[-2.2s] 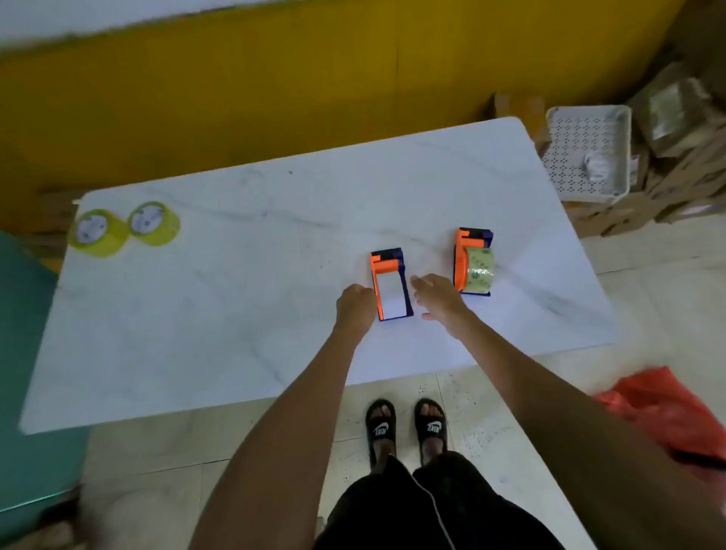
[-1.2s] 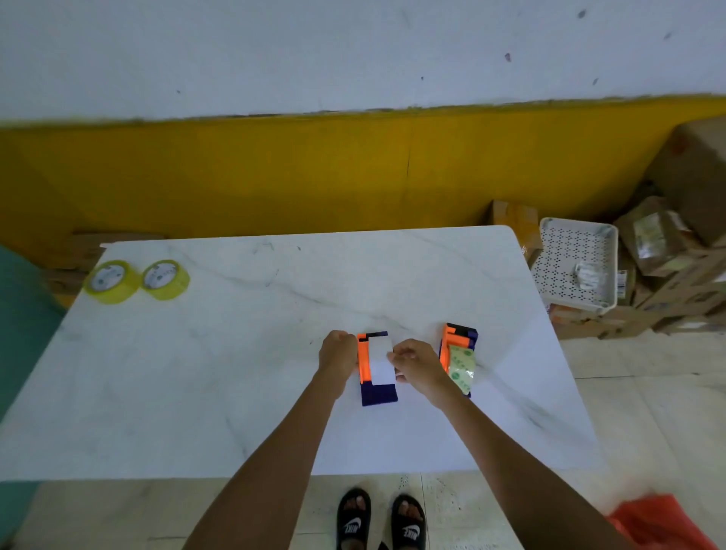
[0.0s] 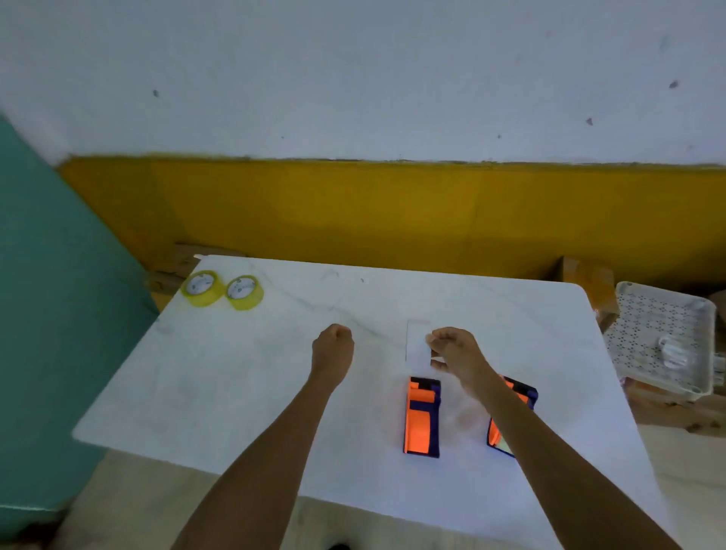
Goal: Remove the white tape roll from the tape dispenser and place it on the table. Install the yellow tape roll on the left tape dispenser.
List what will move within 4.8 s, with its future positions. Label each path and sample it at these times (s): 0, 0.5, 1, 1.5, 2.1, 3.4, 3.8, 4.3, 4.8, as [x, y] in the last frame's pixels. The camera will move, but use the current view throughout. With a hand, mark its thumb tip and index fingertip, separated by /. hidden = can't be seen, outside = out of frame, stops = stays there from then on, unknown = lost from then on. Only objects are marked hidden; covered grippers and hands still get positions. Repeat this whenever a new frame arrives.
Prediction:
white tape roll: [419, 346] [273, 288] [242, 289] [271, 286] [278, 295] stops
yellow tape roll: [244, 291] [244, 291] [244, 291] [244, 291] [244, 291] [222, 243] [220, 250] [237, 276] [290, 317]
left hand: [345, 335]/[356, 338] [235, 273]/[245, 277] [230, 280]/[233, 278] [273, 288]/[268, 286] [264, 294]/[270, 294] [216, 231]/[217, 235] [210, 230]/[213, 236] [230, 255]/[231, 262] [288, 301]/[285, 303]
right hand: [428, 338]/[430, 343] [277, 275]/[275, 279] [240, 274]/[237, 277] [287, 296]/[282, 295] [304, 298]/[301, 295] [249, 232]/[244, 232] [215, 234]/[216, 239] [228, 262]/[230, 266] [290, 303]/[289, 309]

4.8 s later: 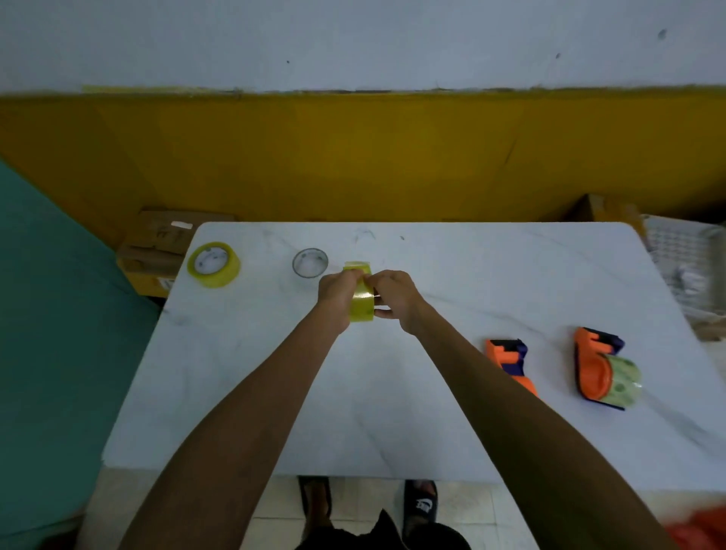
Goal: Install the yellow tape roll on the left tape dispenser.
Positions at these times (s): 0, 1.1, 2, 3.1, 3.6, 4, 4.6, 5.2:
yellow tape roll: [361, 293] [459, 352] [577, 395] [532, 396] stops
orange and blue tape dispenser: [510, 364] [510, 364] [512, 380] [506, 376] [505, 378] [511, 380] stops
left hand: [366, 275]/[363, 278] [467, 336]/[467, 338] [526, 400]/[537, 408] [531, 387]/[524, 398] [529, 383]/[515, 407] [528, 375]/[514, 403] [532, 373]/[512, 406] [520, 363]/[516, 398]
right hand: [368, 277]/[366, 284] [467, 336]/[468, 342] [579, 378]/[589, 387] [537, 377]/[537, 379] [512, 361]/[511, 366] [520, 362]/[516, 368] [517, 359]/[516, 362] [518, 347]/[519, 340]

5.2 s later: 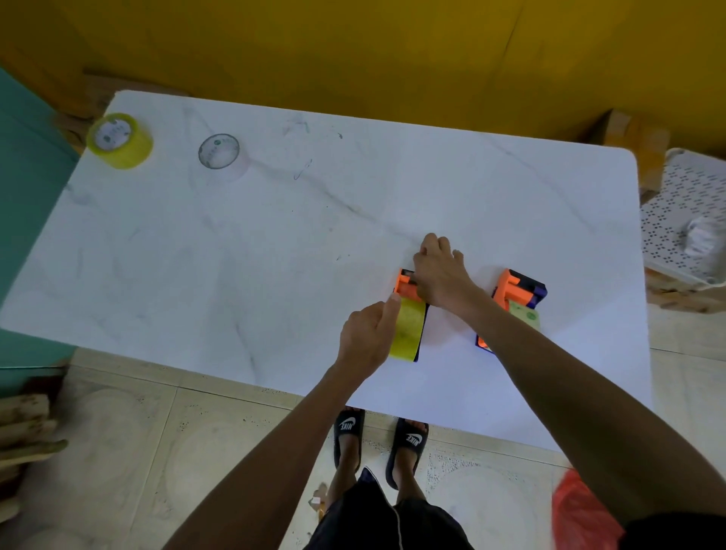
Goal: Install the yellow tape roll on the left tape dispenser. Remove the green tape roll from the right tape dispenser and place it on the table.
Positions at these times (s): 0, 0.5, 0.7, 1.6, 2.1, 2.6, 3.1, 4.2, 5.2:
yellow tape roll: [407, 329] [408, 328] [407, 328] [403, 310] [395, 285] [403, 309] [416, 314] [409, 323] [409, 323]
green patterned tape roll: [524, 316] [524, 316] [524, 316] [524, 316] [524, 316] [524, 316] [524, 316] [535, 335] [526, 334]
orange and blue tape dispenser: [410, 312] [410, 311] [409, 311] [412, 299] [408, 272] [408, 300] [417, 300] [412, 307] [412, 307]
left hand: [394, 294]/[380, 330] [421, 316]/[382, 328] [420, 307]/[381, 326] [405, 324]/[386, 306] [415, 296]/[384, 287] [423, 313]/[388, 306] [443, 323]/[402, 311] [516, 332]/[507, 348] [528, 338]/[509, 340]
right hand: [421, 279]/[427, 272] [430, 258]/[431, 265] [426, 253]/[431, 259] [453, 241]/[457, 245] [428, 267]/[428, 261] [429, 271]/[415, 300] [447, 254]/[455, 290] [535, 305]/[531, 298] [533, 297]/[522, 316]

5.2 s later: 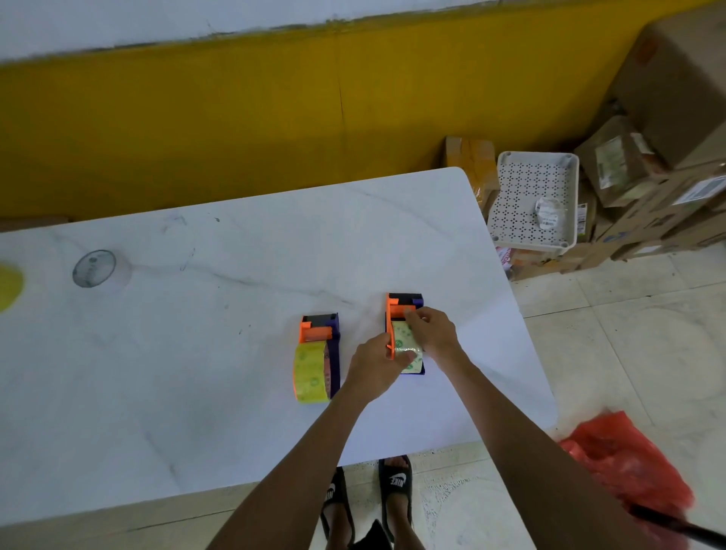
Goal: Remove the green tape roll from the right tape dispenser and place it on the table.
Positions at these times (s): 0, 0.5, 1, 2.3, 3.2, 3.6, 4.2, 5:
green patterned tape roll: [407, 346] [411, 342] [418, 332] [439, 310] [274, 265] [133, 296] outside [26, 284]
left hand: [414, 348]/[401, 355] [401, 333]/[405, 339] [399, 323]/[407, 322] [384, 334]/[390, 323] [255, 255]/[271, 261] [117, 282]/[141, 285] outside [2, 270]/[20, 271]
right hand: [410, 310]/[411, 329] [409, 311]/[416, 330] [423, 312]/[421, 321] [450, 291]/[445, 302] [285, 237]/[283, 253] [157, 267]/[161, 282] [6, 283]/[5, 297] [44, 262]/[42, 270]

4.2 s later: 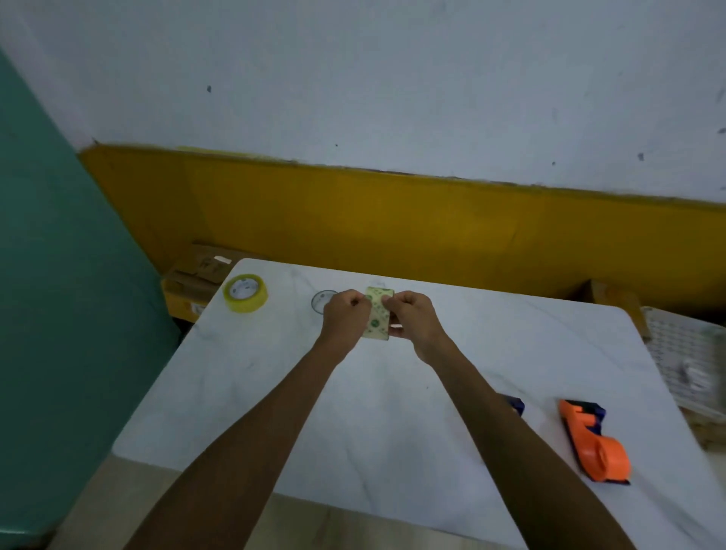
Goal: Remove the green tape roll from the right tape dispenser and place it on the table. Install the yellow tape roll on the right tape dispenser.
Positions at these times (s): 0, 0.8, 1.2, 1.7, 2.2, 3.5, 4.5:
yellow tape roll: [245, 293] [245, 293] [245, 293] [245, 293] [245, 293] [250, 293] [337, 332]
green patterned tape roll: [378, 313] [356, 306] [313, 303] [276, 303] [277, 306] [289, 304] [289, 304]
left hand: [362, 297]/[369, 305] [343, 288]/[350, 292] [298, 289]/[305, 297] [261, 290]/[266, 298] [262, 290]/[267, 297] [251, 306]/[249, 300] [323, 325]/[327, 330]
right hand: [387, 299]/[387, 307] [363, 290]/[365, 295] [315, 287]/[312, 288] [276, 285]/[275, 289] [277, 288]/[275, 292] [288, 298]/[286, 301] [352, 310]/[350, 311]

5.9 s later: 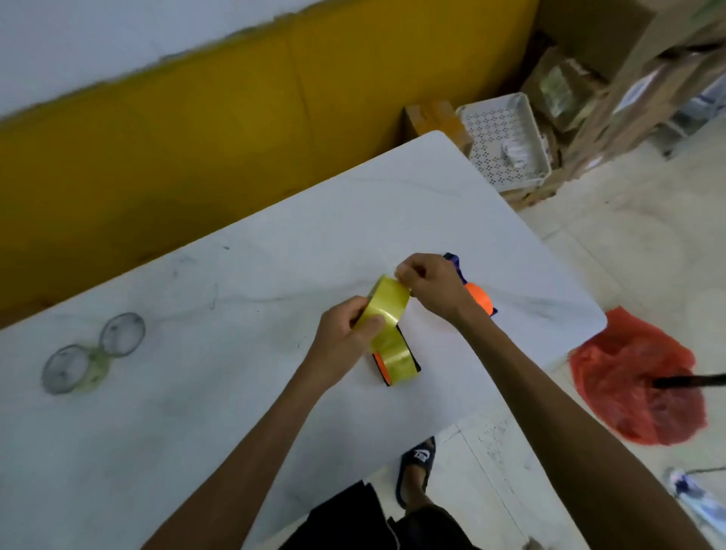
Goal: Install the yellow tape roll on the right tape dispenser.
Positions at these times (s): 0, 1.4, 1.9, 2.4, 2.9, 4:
yellow tape roll: [383, 307] [529, 247] [505, 280] [497, 287] [491, 289] [470, 299]
orange and blue tape dispenser: [471, 289] [471, 289] [463, 290] [450, 298] stops
left hand: [381, 317]/[381, 324] [527, 248]/[530, 255] [492, 274]/[494, 273] [467, 304]/[470, 315] [455, 298]/[461, 305] [483, 303]/[469, 310]
right hand: [400, 268]/[403, 284] [490, 219]/[486, 230] [481, 250]/[482, 258] [474, 254]/[476, 261] [464, 254]/[470, 261] [442, 279]/[443, 283]

